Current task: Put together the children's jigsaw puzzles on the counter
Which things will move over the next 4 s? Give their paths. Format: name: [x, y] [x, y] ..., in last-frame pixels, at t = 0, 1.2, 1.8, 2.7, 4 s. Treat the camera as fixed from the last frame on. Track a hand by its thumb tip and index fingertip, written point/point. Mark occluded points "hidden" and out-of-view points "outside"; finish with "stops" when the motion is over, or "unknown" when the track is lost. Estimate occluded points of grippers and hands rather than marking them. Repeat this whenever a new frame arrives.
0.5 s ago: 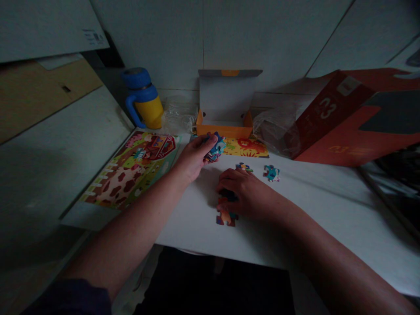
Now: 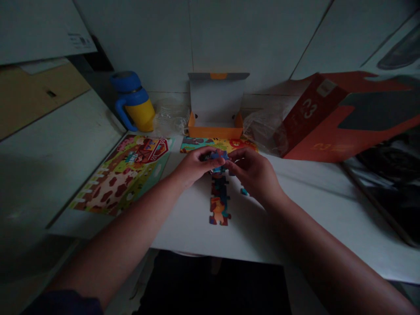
handful of puzzle pieces: [215, 162] [208, 152] [208, 152] [208, 152] [217, 173]
partly assembled animal puzzle: [219, 201] [219, 201] [217, 202] [221, 209] [223, 209]
dark blue puzzle piece: [221, 157] [230, 181] [223, 182] [227, 188] [230, 196]
left hand: [224, 161]/[223, 154] [212, 141]/[207, 143] [213, 141]/[207, 142] [212, 141]/[208, 143] [226, 161]/[224, 163]
right hand: [224, 162]/[229, 159] [235, 181]/[233, 178] [230, 180]/[226, 178] [235, 184]/[232, 182] [236, 194]/[237, 194]

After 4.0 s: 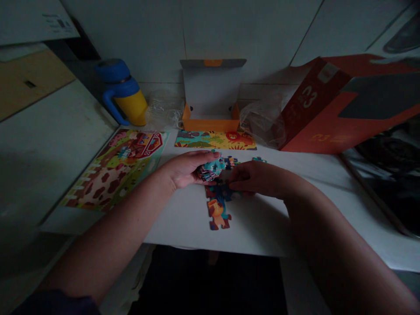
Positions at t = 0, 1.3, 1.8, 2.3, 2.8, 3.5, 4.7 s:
handful of puzzle pieces: [211, 167] [209, 161] [213, 164] [211, 157] [212, 160] [216, 165] [215, 167]
partly assembled animal puzzle: [217, 204] [212, 199] [212, 199] [212, 199] [212, 199] [210, 198] [209, 196]
teal and navy puzzle piece: hidden hidden [223, 157] [239, 155] [239, 196] [237, 197] [232, 197]
left hand: [220, 154]/[219, 157] [217, 147]/[214, 148] [225, 160]/[220, 153] [219, 152]/[213, 145] [220, 154]/[215, 149] [223, 159]/[221, 154] [226, 162]/[223, 156]
right hand: [231, 188]/[232, 188] [226, 181]/[230, 181] [222, 163]/[227, 157] [239, 157]/[244, 156] [242, 194]/[244, 192] [236, 195]/[242, 196] [221, 171]/[224, 156]

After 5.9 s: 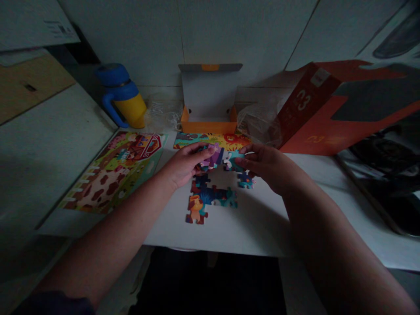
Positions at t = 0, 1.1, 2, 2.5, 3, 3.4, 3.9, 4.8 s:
partly assembled animal puzzle: [207, 197] [201, 192] stops
teal and white puzzle piece: [234, 162] [234, 189] [218, 207] stops
right hand: [234, 160]/[240, 157] [237, 189]/[242, 185] [222, 205]/[227, 204] [220, 211]/[222, 199] [226, 218]/[216, 209] [230, 219]/[221, 204] [230, 221]/[218, 202] [223, 217]/[219, 199]

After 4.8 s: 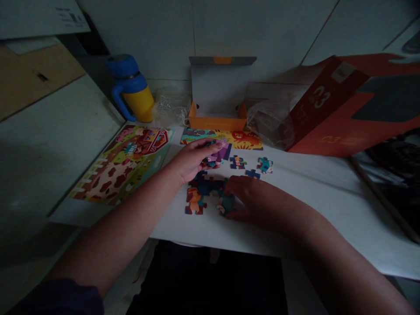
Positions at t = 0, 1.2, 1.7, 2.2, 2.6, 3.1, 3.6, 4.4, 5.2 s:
handful of puzzle pieces: [216, 154] [210, 146] [210, 146] [208, 143] [201, 138] [202, 139] [204, 141] stops
partly assembled animal puzzle: [206, 189] [206, 189] [206, 189] [206, 189] [206, 189] [206, 189] [206, 189] [203, 180] [205, 179]
teal and white puzzle piece: [226, 205] [225, 194] [225, 194] [225, 194] [225, 194] [225, 194] hidden hidden hidden
teal patterned puzzle piece: [264, 165] [266, 164] [265, 165] [259, 158] [255, 152] [219, 180] [207, 191] stops
blue, teal and pink puzzle piece: [252, 174] [252, 174] [252, 174] [252, 174] [268, 174] stops
left hand: [224, 144]/[221, 143] [216, 137]/[212, 136] [216, 137]/[213, 136] [213, 133]/[210, 132] [205, 127]/[201, 127] [207, 129]/[203, 128] [207, 130]/[205, 130] [208, 130]/[206, 130] [211, 133]/[207, 133]
right hand: [230, 214]/[226, 197] [270, 173]/[275, 169] [271, 168]/[276, 169] unknown

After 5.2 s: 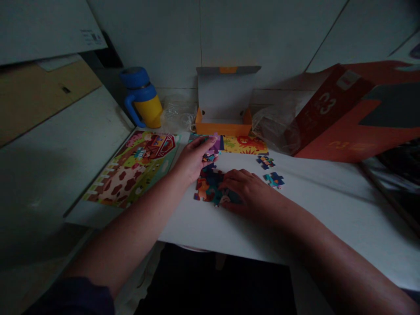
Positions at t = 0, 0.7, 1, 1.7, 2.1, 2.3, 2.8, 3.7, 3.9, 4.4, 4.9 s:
handful of puzzle pieces: [212, 149] [226, 164] [222, 156] [218, 153] [217, 154] [217, 153] [218, 154] [219, 154] [219, 154] [222, 156] [229, 163]
partly assembled animal puzzle: [211, 184] [231, 179] [231, 179] [231, 179] [231, 179] [231, 179] [231, 179] [227, 177] [221, 177] stops
purple puzzle piece: hidden [239, 161] [256, 155] [254, 165] [265, 183] [262, 186] [268, 180] [275, 194] stops
left hand: [218, 139]/[214, 138] [237, 161]/[234, 153] [228, 148]/[223, 145] [222, 143]/[218, 140] [222, 144]/[218, 142] [223, 144]/[218, 141] [223, 144]/[218, 142] [224, 144]/[218, 141] [224, 145]/[219, 142] [229, 148]/[223, 146] [240, 161]/[236, 155]
right hand: [225, 203]/[219, 190] [241, 161]/[244, 164] [257, 149]/[258, 155] [253, 162]/[255, 157] [261, 182]/[263, 180] [258, 185]/[261, 184] [269, 179]/[269, 176] [252, 195]/[247, 195] [246, 197]/[240, 196] [255, 173]/[257, 174] [238, 161]/[244, 167]

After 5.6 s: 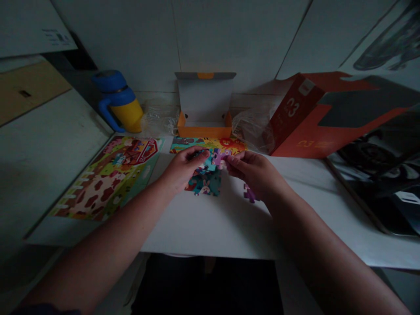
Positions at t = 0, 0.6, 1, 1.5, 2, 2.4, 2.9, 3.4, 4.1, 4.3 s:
pink puzzle piece: [222, 160] [227, 175] stops
turquoise puzzle piece: hidden hidden hidden hidden [215, 165] [217, 162] [220, 163] [217, 198] [219, 207] [223, 211]
right hand: [227, 157]/[231, 162] [229, 173]/[234, 176] [233, 172]/[238, 175] [237, 172]/[241, 174] [216, 167]/[220, 170] [223, 161]/[224, 163] [225, 163]/[226, 160] [222, 194]/[224, 194] [224, 204]/[227, 204] [228, 208]/[233, 211]

